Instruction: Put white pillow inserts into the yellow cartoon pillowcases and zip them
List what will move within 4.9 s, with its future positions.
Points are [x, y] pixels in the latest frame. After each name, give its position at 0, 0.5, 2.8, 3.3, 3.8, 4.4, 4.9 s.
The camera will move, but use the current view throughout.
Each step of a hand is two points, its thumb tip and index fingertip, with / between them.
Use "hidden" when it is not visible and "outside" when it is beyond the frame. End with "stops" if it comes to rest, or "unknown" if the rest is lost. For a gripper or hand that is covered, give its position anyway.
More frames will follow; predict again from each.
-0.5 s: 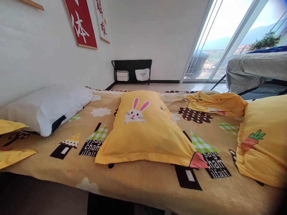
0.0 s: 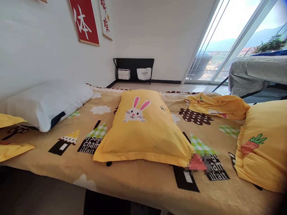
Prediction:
yellow bunny-print pillow: [143, 121] [145, 118] hidden hidden [157, 129] [143, 124] [142, 127]

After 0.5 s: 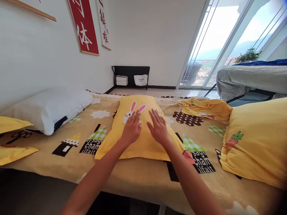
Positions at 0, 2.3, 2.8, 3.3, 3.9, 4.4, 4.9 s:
yellow bunny-print pillow: [141, 122] hidden hidden [152, 133] [140, 128] [139, 131] [139, 127]
left hand: [142, 127]/[142, 117] [117, 145]/[116, 150] unknown

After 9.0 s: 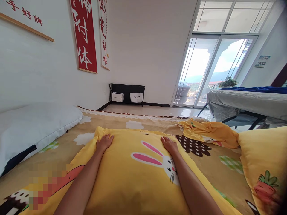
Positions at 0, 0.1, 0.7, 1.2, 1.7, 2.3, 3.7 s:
yellow bunny-print pillow: [136, 164] [136, 165] [135, 167] [138, 168] [137, 171] [136, 167] [136, 182]
left hand: [111, 136]/[109, 136] [111, 135]/[109, 135] [108, 150]/[103, 143] [91, 157]/[94, 145] [114, 172]/[114, 155] [59, 180]/[48, 196] [109, 127]/[111, 123]
right hand: [163, 138]/[162, 139] [164, 136]/[162, 137] [166, 155]/[167, 147] [200, 163]/[200, 154] [164, 181]/[164, 163] [230, 201]/[231, 209] [169, 129]/[168, 126]

